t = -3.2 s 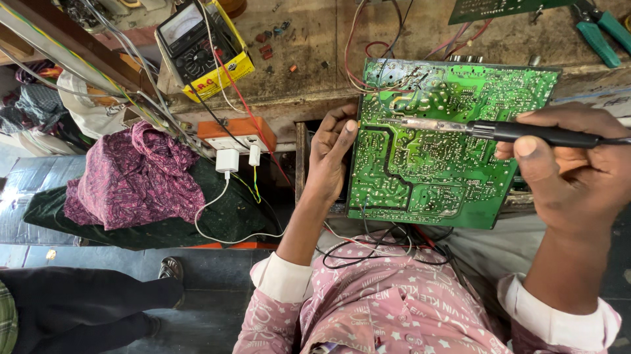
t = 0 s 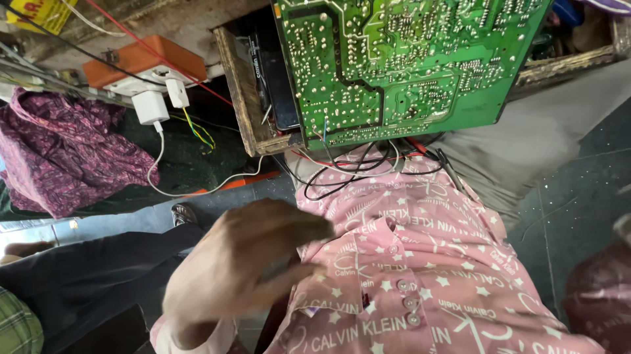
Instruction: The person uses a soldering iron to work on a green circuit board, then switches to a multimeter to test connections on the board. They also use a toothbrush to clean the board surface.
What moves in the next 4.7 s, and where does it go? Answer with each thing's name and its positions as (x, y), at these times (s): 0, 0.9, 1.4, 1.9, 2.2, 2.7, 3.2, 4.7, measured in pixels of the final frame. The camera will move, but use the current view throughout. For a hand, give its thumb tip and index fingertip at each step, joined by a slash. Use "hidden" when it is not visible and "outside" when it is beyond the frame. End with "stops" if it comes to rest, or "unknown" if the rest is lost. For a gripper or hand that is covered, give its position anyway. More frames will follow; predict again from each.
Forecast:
red multimeter probe with lead: (422, 149) (413, 155) (409, 158) (389, 173) (389, 173) (389, 173) hidden (343, 171)
black power cord: (345, 177) (376, 183) (358, 174) (329, 179) stops
left hand: (319, 273)/(327, 232) (321, 207)/(322, 201) (282, 183)/(286, 168) (280, 196)/(275, 169) (280, 111)/(264, 100) (262, 162)/(275, 170) (218, 175)/(241, 187) (220, 202)/(258, 192)
right hand: (566, 110)/(575, 78) (423, 156)/(416, 137) (436, 163)/(425, 131) (473, 201)/(455, 186) (451, 204)/(441, 191) (384, 233)/(368, 207) (313, 217)/(325, 201) (336, 206)/(316, 171)

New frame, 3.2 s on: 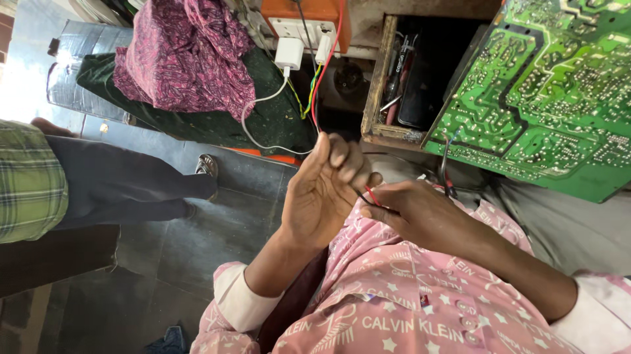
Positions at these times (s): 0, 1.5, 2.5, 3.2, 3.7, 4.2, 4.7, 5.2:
red multimeter probe with lead: hidden (436, 183) (535, 323) (597, 247) (607, 214) (512, 217) (623, 143) outside
grey and black multimeter probe with lead: hidden (378, 200) (401, 191) (375, 137) (414, 156) (302, 187) (380, 129) (472, 98)
left hand: (316, 139)/(337, 157) (321, 161)/(355, 168) (363, 210)/(384, 171) (391, 139)/(439, 117) (458, 165)/(470, 160) (334, 191)/(352, 191) (433, 133)/(444, 117) (526, 75)/(548, 29)
right hand: (364, 216)/(378, 207) (399, 215)/(391, 177) (416, 281)/(424, 253) (508, 212)/(536, 188) (533, 154)/(562, 140) (469, 169)/(482, 161) outside outside

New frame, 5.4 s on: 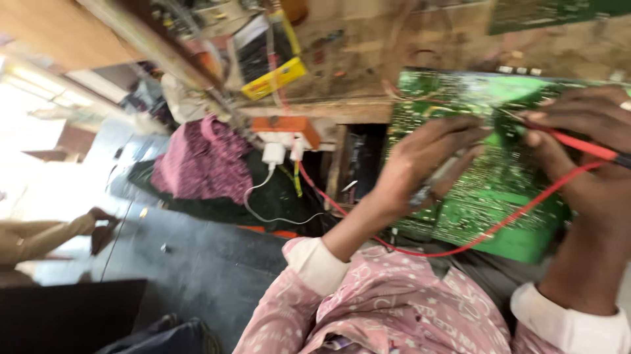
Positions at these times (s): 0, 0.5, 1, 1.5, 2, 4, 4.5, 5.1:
red multimeter probe with lead: (582, 146) (587, 148) (556, 151) (550, 150) (551, 151) (615, 136) (572, 150) (597, 137)
grey and black multimeter probe with lead: (441, 174) (442, 173) (435, 166) (434, 163) (438, 164) hidden (443, 163) (466, 156)
left hand: (474, 154)/(480, 133) (472, 149)/(481, 126) (467, 145)/(470, 129) (467, 143)/(470, 127) (467, 145)/(473, 128) (492, 169)/(517, 130) (477, 145)/(483, 128) (496, 150)/(500, 128)
right hand: (523, 133)/(539, 123) (531, 130)/(545, 121) (511, 133)/(514, 124) (509, 134)/(510, 124) (510, 133)/(512, 123) (566, 130)/(569, 125) (525, 132)/(526, 123) (561, 132)/(565, 128)

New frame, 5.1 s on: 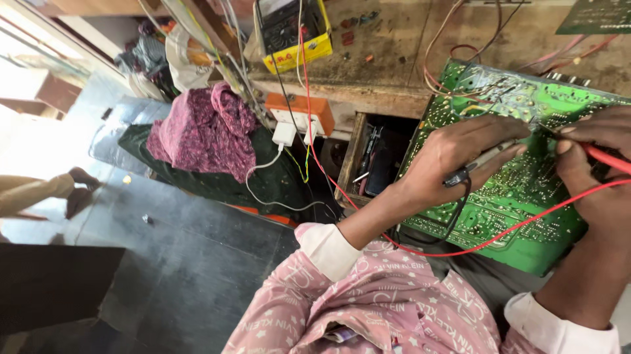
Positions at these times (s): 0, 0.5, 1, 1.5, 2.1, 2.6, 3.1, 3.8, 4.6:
red multimeter probe with lead: (605, 157) (549, 244) outside (377, 258) stops
grey and black multimeter probe with lead: (483, 160) (330, 207) (267, 239) (402, 227) (483, 250) (424, 219) (411, 209) (394, 239) (501, 234)
left hand: (516, 157)/(523, 136) (377, 196)/(378, 169) (267, 183)/(277, 179) (393, 229)/(410, 191) (347, 210)/(337, 211) (367, 254)/(369, 257) (380, 240)/(383, 230) (319, 159)/(314, 150) (326, 146)/(318, 147)
right hand: (571, 148)/(576, 145) (508, 246)/(510, 228) outside/(438, 341) (412, 238)/(439, 204) (462, 241)/(481, 209) (415, 226)/(465, 195) (410, 204)/(413, 192) (395, 249)/(399, 233) (508, 242)/(513, 239)

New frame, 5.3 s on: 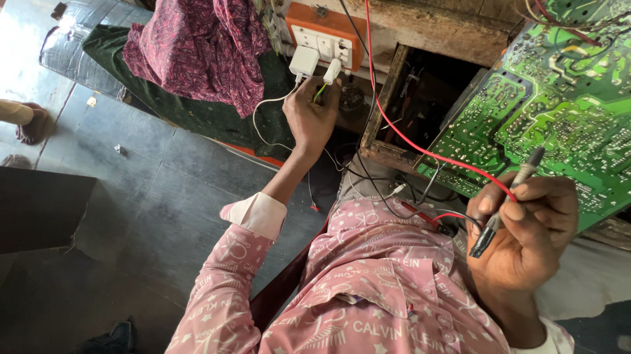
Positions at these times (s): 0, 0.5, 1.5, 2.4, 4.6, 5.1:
left hand: (337, 79)/(328, 82) (341, 73)/(329, 81) (368, 186)/(367, 197) (413, 81)/(469, 110) (331, 34)/(360, 56) (320, 76)/(338, 89)
right hand: (514, 207)/(520, 204) (506, 207)/(511, 203) (500, 206)/(510, 198) (448, 320)/(447, 304) unknown

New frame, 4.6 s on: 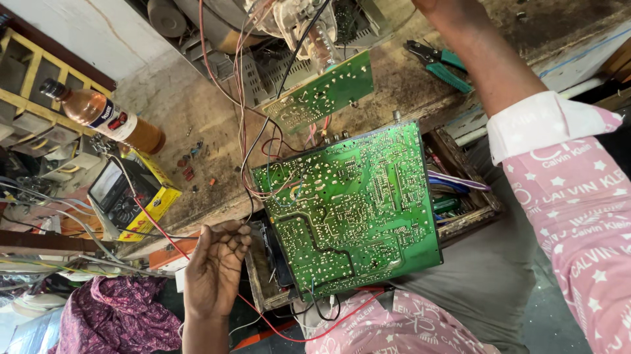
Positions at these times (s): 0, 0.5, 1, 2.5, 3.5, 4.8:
red multimeter probe with lead: (370, 289) (370, 289) (370, 289) (339, 349) (302, 347) (326, 312)
black power cord: (327, 314) (327, 314) (327, 314) (327, 314) (392, 289) (376, 297)
left hand: (202, 229)/(233, 225) (214, 260)/(238, 255) outside (346, 348)/(343, 341) (315, 348)/(302, 340) (342, 290)/(318, 287)

